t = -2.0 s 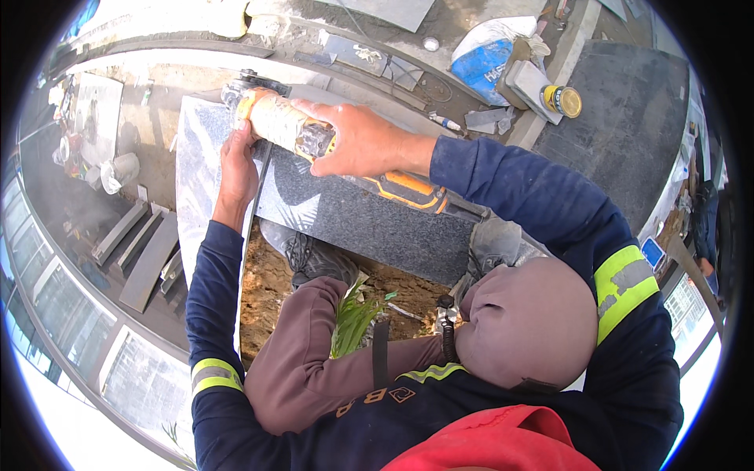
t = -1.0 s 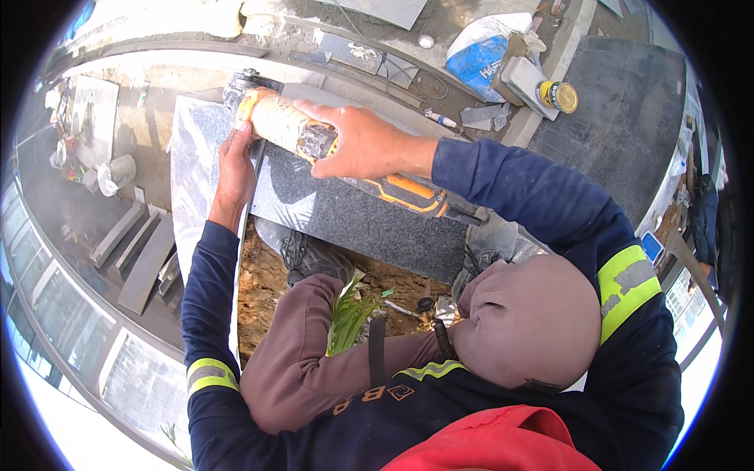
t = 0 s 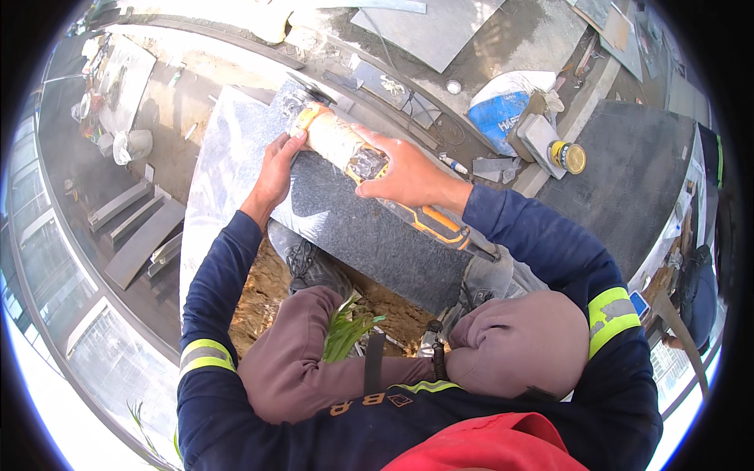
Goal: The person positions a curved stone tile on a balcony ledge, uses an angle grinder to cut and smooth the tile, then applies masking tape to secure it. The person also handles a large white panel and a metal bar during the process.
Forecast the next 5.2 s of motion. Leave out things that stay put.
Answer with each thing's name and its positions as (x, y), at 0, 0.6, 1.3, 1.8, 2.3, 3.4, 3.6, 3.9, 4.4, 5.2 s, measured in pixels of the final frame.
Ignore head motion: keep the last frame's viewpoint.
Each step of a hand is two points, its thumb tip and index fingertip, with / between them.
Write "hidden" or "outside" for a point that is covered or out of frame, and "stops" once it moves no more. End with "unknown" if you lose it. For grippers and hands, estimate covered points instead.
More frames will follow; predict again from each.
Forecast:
orange angle grinder: (363, 161) (381, 148) (391, 146) (387, 144) (388, 146) (382, 153) (381, 148) (372, 144) (296, 135) (301, 134)
left hand: (300, 132)/(311, 137) (325, 121)/(319, 118) (338, 128)/(333, 123) (334, 121)/(325, 111) (343, 127)/(333, 114) (316, 128)/(320, 119) (323, 120)/(326, 113) (311, 118)/(316, 114) (234, 108)/(256, 99) (245, 109)/(266, 103)
right hand: (364, 190)/(358, 127) (391, 186)/(387, 110) (388, 180)/(395, 135) (382, 181)/(397, 134) (386, 183)/(395, 142) (373, 184)/(389, 147) (372, 179)/(389, 139) (361, 174)/(379, 135) (276, 149)/(301, 95) (286, 151)/(307, 113)

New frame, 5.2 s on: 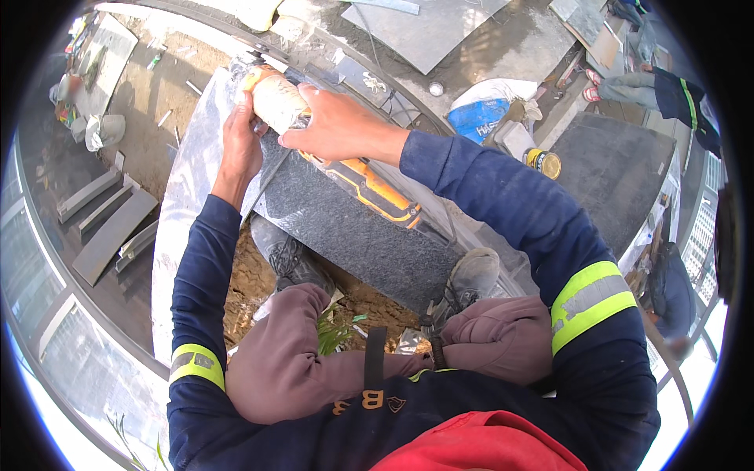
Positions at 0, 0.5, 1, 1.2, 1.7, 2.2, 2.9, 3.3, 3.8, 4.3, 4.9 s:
orange angle grinder: (300, 126) (302, 124) (302, 120) (303, 118) (343, 104) (346, 104) (348, 104) (349, 103) (349, 111) (284, 163) (272, 136)
left hand: (243, 94)/(263, 90) (242, 94)/(265, 90) (244, 90)/(270, 92) (244, 91)/(269, 93) (282, 104)/(295, 111) (284, 105)/(296, 115) (287, 105)/(296, 117) (286, 105)/(299, 115) (278, 96)/(282, 96) (214, 113)/(248, 95) (204, 98)/(246, 75)
right hand: (290, 143)/(309, 104) (287, 138)/(308, 103) (285, 135)/(313, 89) (285, 135)/(310, 96) (347, 127)/(328, 83) (351, 126)/(333, 87) (356, 125)/(337, 87) (355, 121)/(335, 82) (345, 137)/(341, 79) (282, 191)/(302, 166) (328, 149)/(295, 149)

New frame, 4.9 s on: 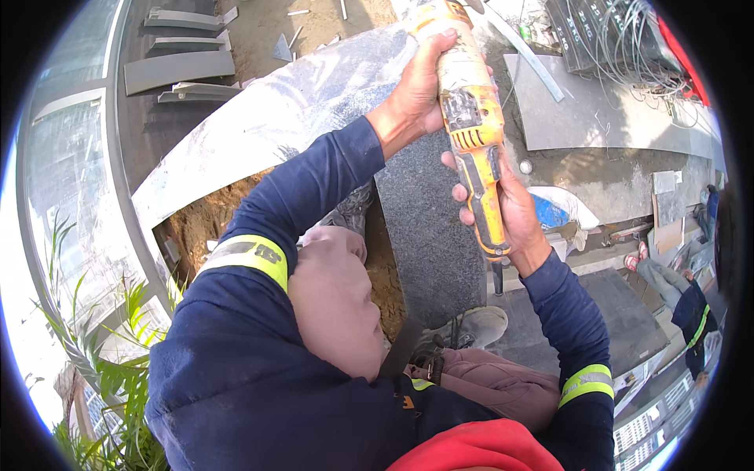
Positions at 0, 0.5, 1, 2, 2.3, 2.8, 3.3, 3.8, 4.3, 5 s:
orange angle grinder: (468, 108) (479, 93) (485, 122) (563, 146) (541, 129) (538, 143) (540, 136) (547, 129) (546, 135) (557, 143)
long curved granite tile strip: (257, 155) (257, 155) (257, 155) (268, 148) (251, 155) (232, 148) (224, 163) (233, 167) (238, 167) (232, 171)
left hand: (448, 35)/(479, 52) (453, 22)/(481, 33) (468, 53)/(497, 71) (462, 122)/(468, 100) (408, 142)/(415, 121) (344, 149)/(354, 129) (335, 153)/(318, 99) (341, 152)/(327, 101) (350, 157)/(337, 104) (339, 160)/(330, 109)
right hand: (503, 156)/(471, 133) (528, 138)/(477, 133) (499, 113)/(468, 116) (558, 141)/(546, 136) (533, 136)/(527, 130) (534, 136)/(524, 126) (537, 133)/(525, 124) (543, 131)/(529, 122) (542, 141)/(530, 129) (553, 144)/(539, 133)

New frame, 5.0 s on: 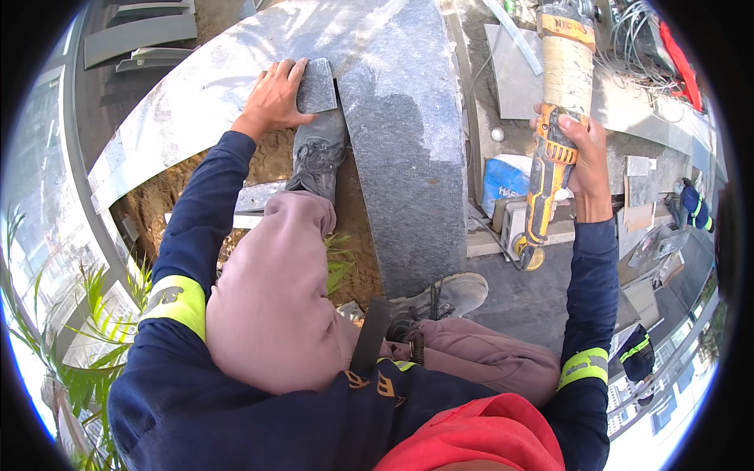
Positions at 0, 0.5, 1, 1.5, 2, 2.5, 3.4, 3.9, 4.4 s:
orange angle grinder: (563, 115) (540, 109) (541, 107) (535, 110) (537, 113) (543, 123) (545, 129) (540, 118) (545, 120)
long curved granite tile strip: (188, 130) (188, 127) (190, 129) (190, 129) (192, 121) (191, 113) stops
left hand: (309, 112)/(303, 56) (313, 113)/(306, 55) (314, 113)/(307, 56) (316, 109)/(310, 53) (319, 93)/(308, 38) (313, 81)/(306, 30) (309, 81)/(302, 30) (317, 83)/(307, 29) (315, 81)/(313, 35)
right hand: (561, 115)/(543, 101) (536, 110)/(522, 98) (537, 107)/(524, 94) (531, 112)/(521, 95) (530, 113)/(521, 101) (538, 126)/(529, 113) stops

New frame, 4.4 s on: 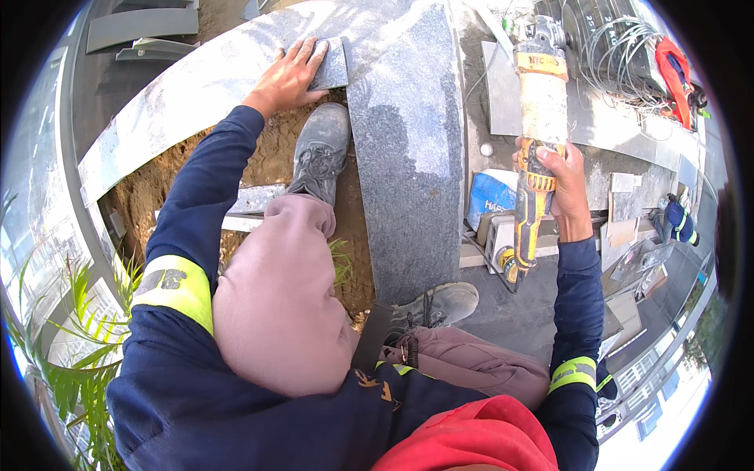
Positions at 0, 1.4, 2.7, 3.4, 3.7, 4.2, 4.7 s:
orange angle grinder: (542, 141) (535, 143) (538, 144) (526, 139) (526, 139) (535, 140) (542, 131)
left hand: (321, 88)/(326, 43) (322, 90)/(324, 44) (320, 87)/(325, 41) (321, 86)/(325, 39) (323, 88)/(326, 41) (324, 89)/(325, 42) (330, 102)/(329, 50)
right hand: (538, 151)/(527, 136) (530, 154)/(520, 138) (537, 154)/(524, 139) (524, 148)/(512, 134) (523, 151)/(512, 136) (533, 151)/(519, 136) (541, 151)/(536, 136)

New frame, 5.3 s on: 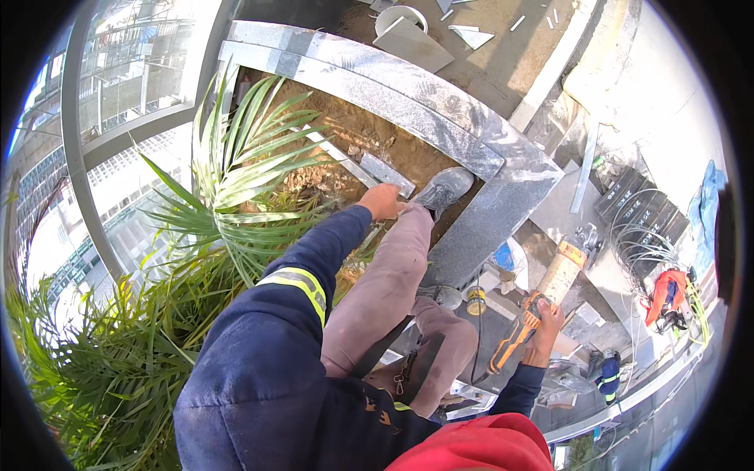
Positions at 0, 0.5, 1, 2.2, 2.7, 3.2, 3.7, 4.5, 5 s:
orange angle grinder: (549, 292) (548, 321) (553, 373) (180, 81) (155, 69) (194, 132) (311, 155) (370, 155) (364, 155)
left hand: (405, 207)/(397, 189) (223, 234)/(213, 231) (237, 235)/(228, 235) (202, 215)/(211, 219) (136, 167)/(143, 165) (164, 134)/(169, 130) (227, 75)/(226, 58) (255, 68)/(254, 42) (255, 61)/(259, 39)
right hand: (541, 302)/(543, 294) (535, 334)/(542, 320) (550, 382)/(546, 369) (167, 101)/(191, 93) (142, 84)/(165, 75) (177, 146)/(202, 144) (299, 154)/(310, 163) (353, 158)/(360, 170) (351, 152)/(360, 160)

